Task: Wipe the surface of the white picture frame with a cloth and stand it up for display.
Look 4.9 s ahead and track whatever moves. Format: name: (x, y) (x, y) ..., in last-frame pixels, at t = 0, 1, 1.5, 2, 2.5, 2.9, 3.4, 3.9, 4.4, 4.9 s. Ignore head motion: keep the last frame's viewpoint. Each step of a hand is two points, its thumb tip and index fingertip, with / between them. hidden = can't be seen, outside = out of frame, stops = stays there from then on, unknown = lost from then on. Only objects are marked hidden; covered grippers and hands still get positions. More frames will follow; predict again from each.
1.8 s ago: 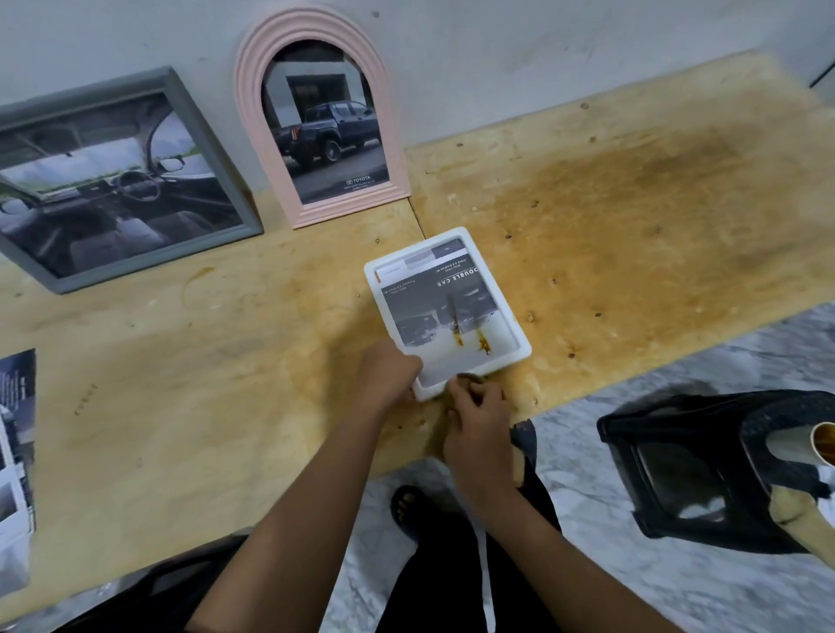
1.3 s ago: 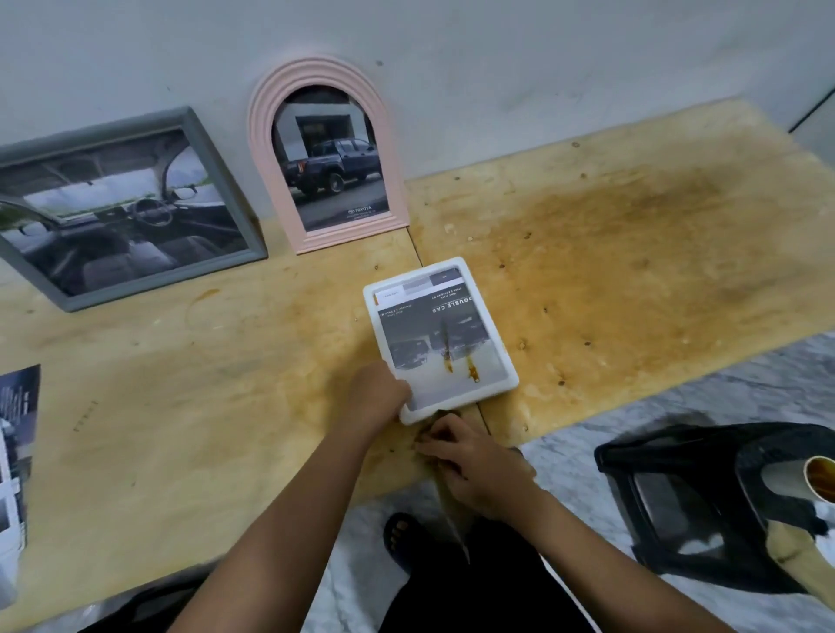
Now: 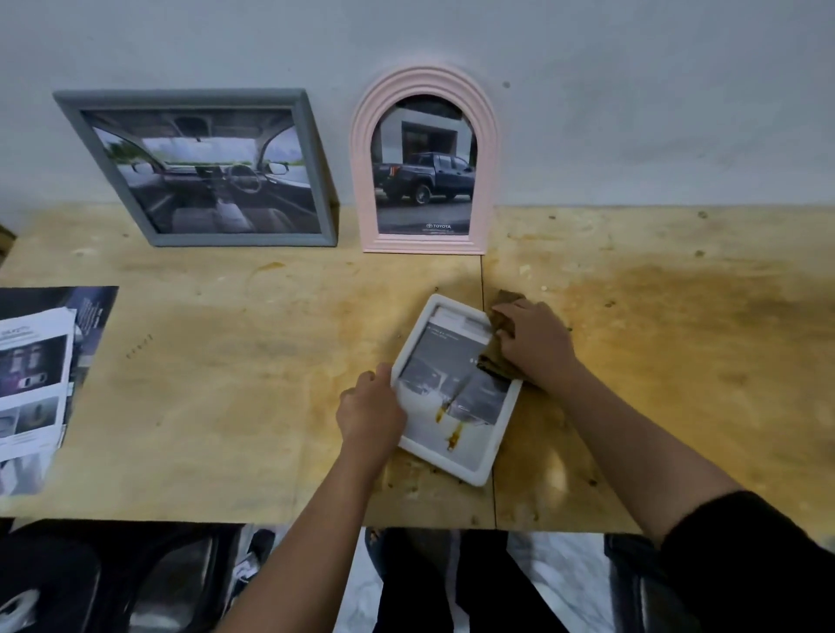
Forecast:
white picture frame: (458, 388) (464, 384) (463, 378) (469, 372) (468, 372) (465, 372) (463, 376) (468, 374) (464, 379) (457, 374)
brown cloth: (501, 339) (501, 476) (482, 338) (428, 363) (429, 393) (442, 401) (491, 353) (442, 400) (520, 310) (530, 354)
left hand: (390, 393)/(386, 364) (391, 354)/(393, 351) (394, 370)/(370, 347) (385, 375)/(368, 350) (382, 375)/(370, 350) (385, 374)/(369, 350) (384, 373)/(370, 349) (384, 374)/(370, 349) (389, 372)/(362, 345) (408, 388)/(390, 369)
right hand: (503, 327)/(495, 304) (522, 439)/(509, 422) (462, 355)/(472, 319) (428, 403)/(404, 368) (446, 420)/(411, 428) (470, 421)/(446, 432) (516, 376)/(497, 375) (448, 423)/(428, 409) (518, 333)/(510, 312) (528, 347)/(528, 324)

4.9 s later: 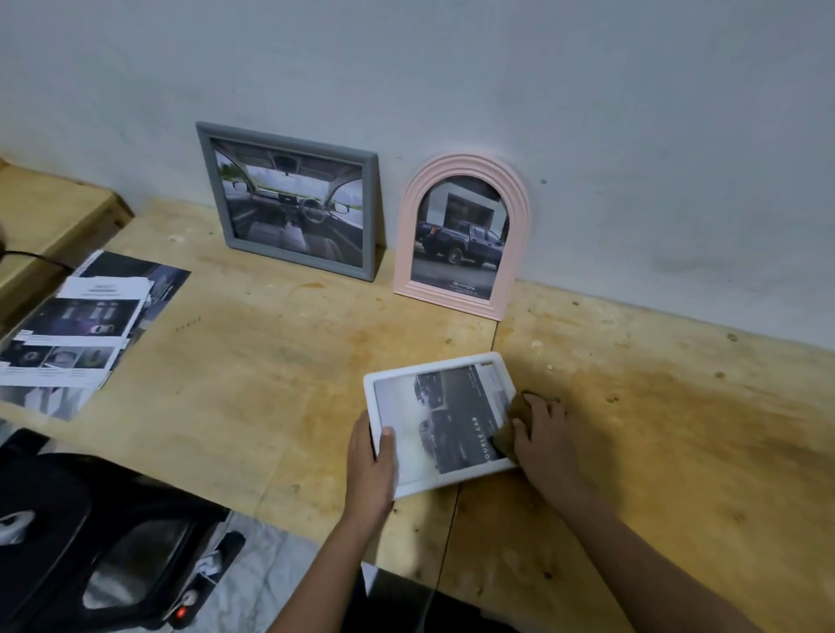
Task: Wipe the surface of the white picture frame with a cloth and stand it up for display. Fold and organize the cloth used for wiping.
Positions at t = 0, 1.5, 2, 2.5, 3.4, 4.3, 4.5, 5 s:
white picture frame: (442, 423) (546, 325) (505, 375) (507, 360) (643, 305) (639, 314) stops
brown cloth: (515, 424) (636, 463) (636, 463) (636, 463) (636, 463) (592, 494) (518, 446) (487, 406)
left hand: (392, 422)/(383, 401) (445, 286)/(480, 297) unknown
right hand: (517, 418)/(523, 396) (614, 364)/(611, 349) (545, 374)/(542, 373) (541, 365)/(543, 359) (714, 314)/(675, 321) (581, 498)/(602, 424) (555, 436)/(564, 426) (525, 365)/(535, 337)

